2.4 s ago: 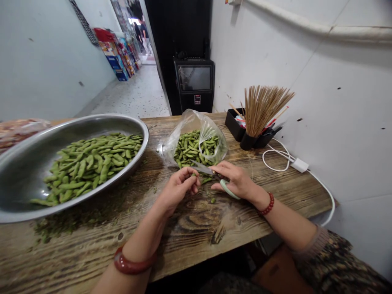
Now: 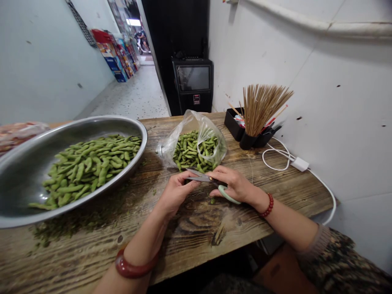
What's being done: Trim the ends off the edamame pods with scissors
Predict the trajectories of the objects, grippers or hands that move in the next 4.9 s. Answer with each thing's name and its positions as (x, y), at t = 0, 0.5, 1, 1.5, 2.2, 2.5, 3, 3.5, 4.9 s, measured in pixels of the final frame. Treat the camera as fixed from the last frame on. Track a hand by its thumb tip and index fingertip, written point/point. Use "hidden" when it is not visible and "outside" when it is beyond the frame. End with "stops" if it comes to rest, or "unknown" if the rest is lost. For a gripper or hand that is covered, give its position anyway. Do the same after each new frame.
scissors with mint-green handles: (211, 180) (211, 182) (213, 175) (211, 177) (211, 179) (211, 181) (221, 167) (220, 170) (211, 182)
green edamame pod: hidden hidden hidden hidden hidden hidden hidden (193, 170) (188, 184)
left hand: (202, 182)/(203, 180) (202, 186)/(203, 183) (195, 175)/(191, 175) (202, 179)/(203, 177) (204, 182)/(204, 184) (204, 184)/(203, 188) (196, 171)/(194, 174) (202, 171)/(198, 173) (203, 187)/(207, 187)
right hand: (212, 196)/(204, 176) (212, 196)/(205, 179) (212, 192)/(207, 171) (210, 197)/(204, 173) (211, 195)/(204, 177) (213, 195)/(206, 177) (217, 181)/(215, 163) (217, 183)/(213, 166) (212, 202)/(204, 178)

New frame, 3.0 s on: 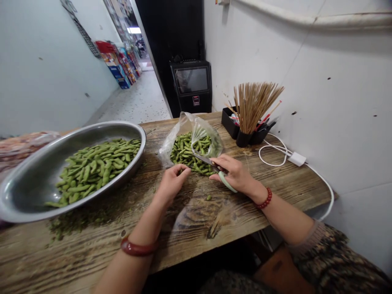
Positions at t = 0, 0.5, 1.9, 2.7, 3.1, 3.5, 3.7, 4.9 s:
scissors with mint-green handles: (214, 165) (213, 168) (206, 179) (208, 174) (206, 175) (205, 175) (204, 176) (204, 181)
green edamame pod: hidden (190, 169) (183, 182) (185, 175) (184, 172) (187, 173) (188, 176) (179, 177)
left hand: (192, 169)/(190, 173) (198, 170)/(195, 172) (197, 184)/(201, 184) (191, 179)/(190, 176) (186, 172)/(181, 176) (188, 173)/(185, 176) (191, 175)/(188, 177) (182, 171)/(180, 177)
right hand: (211, 178)/(209, 161) (211, 181)/(207, 164) (206, 199)/(199, 176) (207, 188)/(202, 171) (205, 194)/(199, 171) (205, 194)/(199, 171) (204, 196)/(198, 172) (206, 195)/(199, 177)

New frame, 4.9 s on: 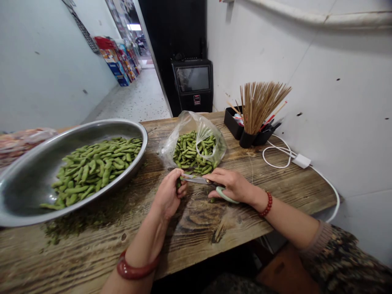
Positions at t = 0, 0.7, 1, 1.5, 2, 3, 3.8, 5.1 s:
scissors with mint-green handles: (208, 182) (216, 167) (216, 165) (216, 166) (215, 167) (212, 173) (213, 172) (209, 178)
green edamame pod: hidden hidden (214, 194) (195, 186) (173, 176) (179, 179) (186, 176) (186, 181)
left hand: (186, 172)/(184, 178) (185, 171)/(185, 172) (191, 175)/(195, 173) (207, 194)/(209, 194) (186, 175)/(182, 175) (193, 179)/(187, 178) (192, 177)/(193, 174) (200, 182)/(202, 179)
right hand: (210, 197)/(203, 179) (218, 178)/(216, 167) (218, 178)/(215, 165) (217, 177)/(214, 165) (216, 180)/(213, 168) (214, 187)/(209, 172) (214, 186)/(209, 172) (210, 197)/(203, 175)

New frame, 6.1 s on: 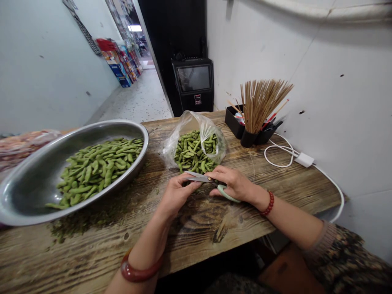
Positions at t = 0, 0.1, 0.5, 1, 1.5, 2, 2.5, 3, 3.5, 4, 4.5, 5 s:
scissors with mint-green handles: (210, 180) (210, 178) (211, 175) (211, 177) (211, 178) (212, 173) (213, 171) (213, 172) (212, 175) stops
green edamame pod: (187, 182) (187, 181) (189, 173) (192, 176) (185, 174) hidden hidden hidden hidden hidden hidden hidden
green edamame pod: hidden hidden hidden hidden hidden hidden (185, 176) (192, 171) (184, 177) (188, 177) (189, 180) (189, 181)
left hand: (203, 183)/(203, 180) (200, 180)/(200, 178) (194, 177)/(192, 174) (200, 180)/(199, 178) (190, 171)/(188, 176) (206, 182)/(207, 181) (197, 174)/(196, 175) (195, 174)/(198, 174) (198, 177)/(191, 177) (199, 176)/(201, 174) (203, 179)/(204, 179) (202, 179)/(205, 179)
right hand: (212, 196)/(204, 177) (212, 194)/(205, 175) (210, 197)/(205, 171) (210, 197)/(204, 174) (211, 194)/(205, 174) (212, 188)/(207, 170) (212, 186)/(209, 168) (212, 186)/(208, 170) (211, 189)/(206, 172) (211, 190)/(205, 171) (210, 196)/(204, 173) (210, 195)/(204, 174)

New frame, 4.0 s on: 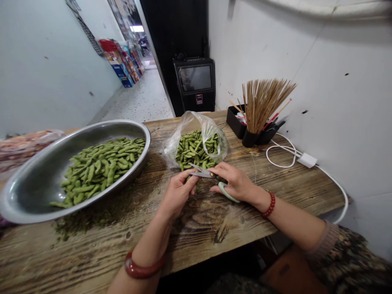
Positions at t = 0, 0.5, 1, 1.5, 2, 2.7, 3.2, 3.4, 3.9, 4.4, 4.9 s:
green edamame pod: hidden hidden hidden hidden hidden hidden hidden hidden (179, 174) (183, 175) (188, 178)
left hand: (200, 176)/(202, 174) (204, 179)/(205, 179) (204, 179)/(206, 179) (195, 173)/(193, 171) (196, 173)/(195, 172) (190, 171)/(190, 171) (193, 174)/(194, 174) (196, 179)/(192, 176) (191, 174)/(189, 175) (196, 176)/(194, 176) (201, 179)/(200, 178)

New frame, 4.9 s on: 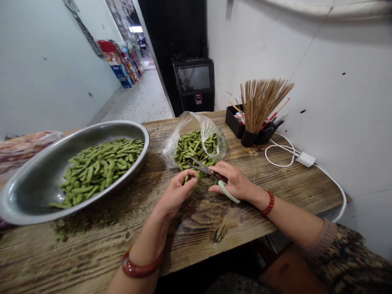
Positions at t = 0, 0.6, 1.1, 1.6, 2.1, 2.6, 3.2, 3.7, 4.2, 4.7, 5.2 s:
green edamame pod: (187, 178) (187, 180) (187, 180) (185, 180) (184, 171) (189, 172) (175, 178) hidden hidden hidden hidden
left hand: (199, 179)/(198, 179) (198, 180)/(200, 175) (200, 181)/(202, 178) (197, 181)/(198, 181) (188, 173)/(186, 173) (194, 176)/(192, 177) (176, 169)/(177, 172) (196, 182)/(202, 175) (194, 180)/(195, 179) (196, 177)/(193, 174) (201, 181)/(200, 178)
right hand: (210, 192)/(206, 171) (210, 196)/(204, 172) (211, 194)/(204, 174) (212, 192)/(206, 174) (210, 196)/(205, 170) (210, 195)/(205, 172) (212, 184)/(210, 166) (212, 186)/(207, 169) (212, 186)/(208, 168) (210, 194)/(205, 171) (210, 195)/(204, 176)

